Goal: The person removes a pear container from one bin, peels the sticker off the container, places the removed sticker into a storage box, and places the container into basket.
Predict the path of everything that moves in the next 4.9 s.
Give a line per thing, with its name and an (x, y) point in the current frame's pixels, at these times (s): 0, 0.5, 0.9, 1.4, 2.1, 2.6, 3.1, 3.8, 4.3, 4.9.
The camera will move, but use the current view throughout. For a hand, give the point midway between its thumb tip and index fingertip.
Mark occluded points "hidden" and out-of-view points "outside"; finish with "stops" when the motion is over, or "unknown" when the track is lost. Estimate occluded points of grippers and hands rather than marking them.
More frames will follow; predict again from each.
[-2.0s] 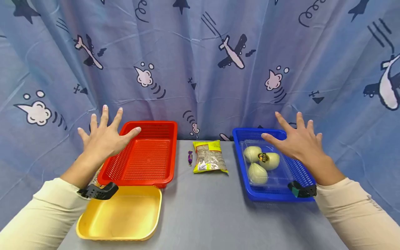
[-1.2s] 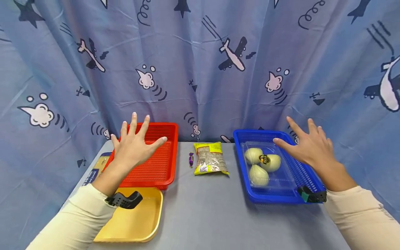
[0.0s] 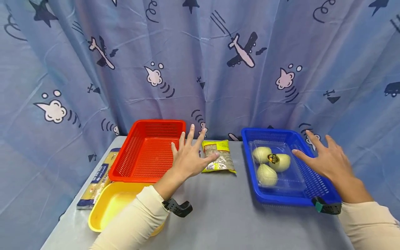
clear plastic container of pears: (277, 166) (277, 166) (277, 166) (277, 166) (277, 166) (277, 166) (277, 166) (277, 166) (280, 164) (288, 159)
right hand: (310, 140) (308, 146) (306, 147) (305, 150) (302, 152) (298, 154) (300, 159) (298, 169) (298, 168) (308, 162)

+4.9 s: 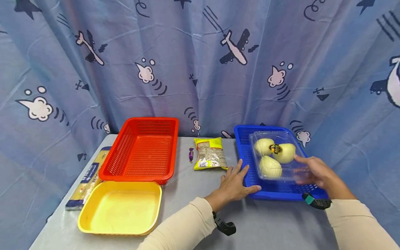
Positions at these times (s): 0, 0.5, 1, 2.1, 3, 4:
clear plastic container of pears: (279, 156) (279, 152) (276, 149) (251, 154) (223, 166) (210, 182)
left hand: (261, 175) (261, 174) (252, 154) (237, 152) (210, 164) (198, 181)
right hand: (298, 158) (302, 153) (301, 147) (278, 158) (251, 172) (237, 188)

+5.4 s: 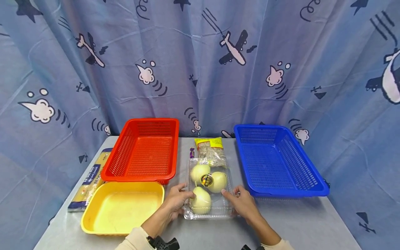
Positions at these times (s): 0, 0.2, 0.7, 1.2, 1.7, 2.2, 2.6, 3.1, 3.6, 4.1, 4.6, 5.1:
left hand: (198, 189) (198, 189) (198, 190) (198, 190) (198, 190) (198, 190) (198, 190) (198, 191) (197, 189) (191, 187) (176, 184) (161, 186)
right hand: (233, 193) (235, 189) (231, 177) (222, 170) (214, 168) (212, 172) (212, 172) (212, 178) (214, 176) (216, 174) stops

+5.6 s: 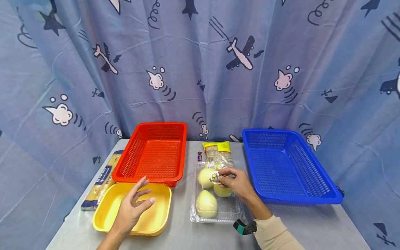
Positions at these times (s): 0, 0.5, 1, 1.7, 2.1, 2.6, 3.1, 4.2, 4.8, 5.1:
round yellow and black sticker: (215, 178) (215, 177) (215, 177) (216, 177) (216, 177) (216, 177) (217, 175) (198, 170) (180, 166) (171, 166)
left hand: (157, 186) (147, 187) (136, 189) (125, 195) (124, 200) (123, 206) (119, 210) stops
right hand: (226, 176) (226, 176) (226, 176) (226, 176) (226, 175) (226, 175) (228, 174) (210, 170) (193, 167) (183, 167)

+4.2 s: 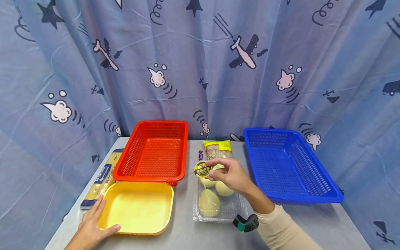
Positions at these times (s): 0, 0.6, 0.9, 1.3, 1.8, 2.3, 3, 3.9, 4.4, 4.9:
round yellow and black sticker: (202, 169) (185, 165) (175, 166) (160, 171) (146, 181) (140, 191) (134, 197) (132, 202) (136, 206) (138, 207)
right hand: (214, 170) (197, 166) (187, 167) (173, 173) (158, 182) (151, 192) (145, 197) (142, 203) (145, 205) (150, 203)

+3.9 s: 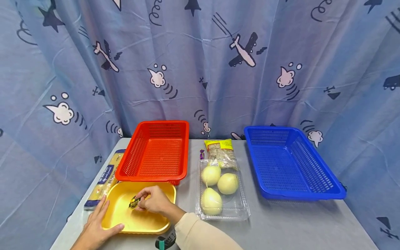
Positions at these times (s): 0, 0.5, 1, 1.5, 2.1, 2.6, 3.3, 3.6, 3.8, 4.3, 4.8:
right hand: (144, 203) (148, 204) (152, 202) (152, 198) (154, 191) (165, 186) (192, 179) (202, 180) (209, 180) (226, 178) (243, 177)

